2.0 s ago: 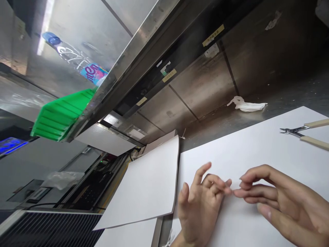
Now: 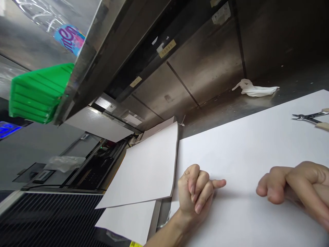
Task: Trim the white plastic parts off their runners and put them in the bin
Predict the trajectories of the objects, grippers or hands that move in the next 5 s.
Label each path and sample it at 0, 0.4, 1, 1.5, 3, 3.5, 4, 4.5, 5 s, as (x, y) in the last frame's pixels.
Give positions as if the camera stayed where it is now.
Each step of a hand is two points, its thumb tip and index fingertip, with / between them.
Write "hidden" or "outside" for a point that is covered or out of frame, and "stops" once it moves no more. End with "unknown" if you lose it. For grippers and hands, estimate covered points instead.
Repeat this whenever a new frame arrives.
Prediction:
left hand: (205, 178)/(189, 192) (201, 177)/(188, 192) (191, 159)/(199, 143) (188, 154)/(200, 140) (201, 186)/(185, 198) (201, 189)/(192, 194) (204, 179)/(190, 192) (205, 185)/(190, 196) (211, 180)/(208, 158)

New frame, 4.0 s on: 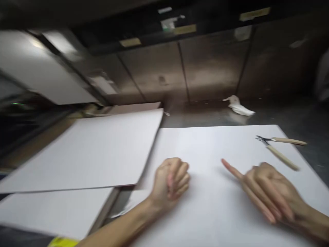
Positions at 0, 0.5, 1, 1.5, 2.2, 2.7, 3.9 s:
left hand: (189, 171)/(170, 182) (186, 177)/(172, 185) (202, 172)/(204, 152) (190, 174)/(167, 186) (191, 175)/(167, 189) (196, 176)/(168, 189) (193, 181)/(180, 197)
right hand: (254, 178)/(298, 213) (258, 202)/(293, 214) (252, 198)/(290, 216) (252, 196)/(284, 216) (254, 153)/(236, 149) (257, 190)/(297, 218) (260, 198)/(287, 211)

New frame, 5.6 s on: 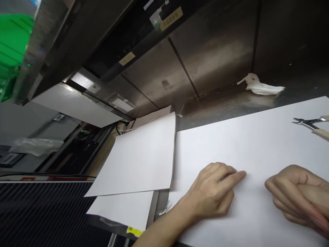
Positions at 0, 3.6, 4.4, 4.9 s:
white plastic frame part: hidden (193, 143) (207, 142) (204, 144)
white plastic frame part with runner: hidden (257, 135) (269, 141) (264, 135)
left hand: (225, 186)/(245, 177) (178, 149)/(174, 134) (202, 153)/(193, 136) (187, 147)/(186, 146)

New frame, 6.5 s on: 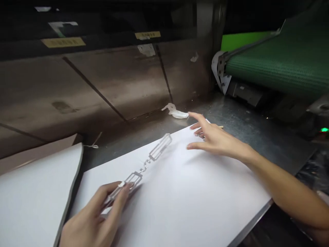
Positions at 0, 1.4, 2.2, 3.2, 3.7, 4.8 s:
beige-handled cutting pliers: (203, 132) (166, 184) (170, 184) (169, 181) (169, 181) (182, 161)
white plastic frame part: (125, 187) (117, 213) (121, 214) (122, 210) (121, 212) (72, 217)
white plastic frame part with runner: (160, 147) (172, 142) (174, 146) (175, 148) (176, 149) (158, 164)
left hand: (133, 193)/(125, 190) (114, 194)/(145, 181) (116, 190)/(151, 180) (147, 204)/(126, 182) (145, 204)/(128, 183) (136, 196)/(133, 177)
right hand: (186, 150)/(185, 122) (159, 192)/(168, 198) (162, 190)/(176, 196) (165, 183)/(178, 194) (165, 184)/(180, 195) (174, 169)/(175, 164)

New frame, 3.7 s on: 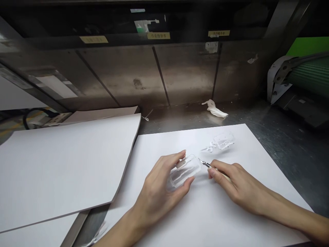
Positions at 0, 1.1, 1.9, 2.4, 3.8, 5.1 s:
beige-handled cutting pliers: (211, 167) (228, 154) (218, 160) (217, 183) (206, 166) (225, 154)
white plastic frame part: (184, 171) (155, 159) (155, 159) (155, 159) (155, 159) hidden
white plastic frame part with runner: (222, 142) (203, 149) (199, 167) (194, 179) (181, 161) (173, 151)
left hand: (187, 176)/(185, 153) (179, 167)/(180, 152) (193, 177)/(191, 168) (198, 192)/(190, 174) (187, 180)/(196, 176) (176, 164)/(173, 145)
right hand: (209, 167)/(215, 183) (215, 159)/(218, 155) (219, 163)/(212, 160) (220, 169)/(211, 172) (209, 174)/(205, 179) (228, 152)/(209, 159)

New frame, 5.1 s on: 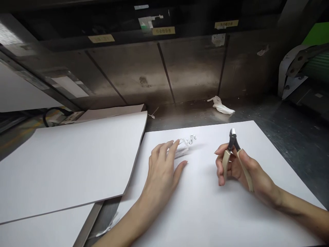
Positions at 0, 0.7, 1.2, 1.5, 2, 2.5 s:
beige-handled cutting pliers: (234, 151) (219, 165) (218, 167) (219, 166) (220, 165) (222, 162)
white plastic frame part with runner: (179, 148) (178, 150) (186, 157) (188, 159) (190, 160) (192, 159)
left hand: (183, 160)/(180, 141) (175, 149)/(167, 141) (183, 157)/(175, 148) (185, 159)/(177, 151) (191, 160)/(182, 151) (192, 169)/(174, 142)
right hand: (237, 149)/(217, 156) (214, 169)/(209, 171) (213, 174)/(205, 171) (213, 172)/(210, 178) (213, 170)/(223, 183) (217, 162)/(227, 181)

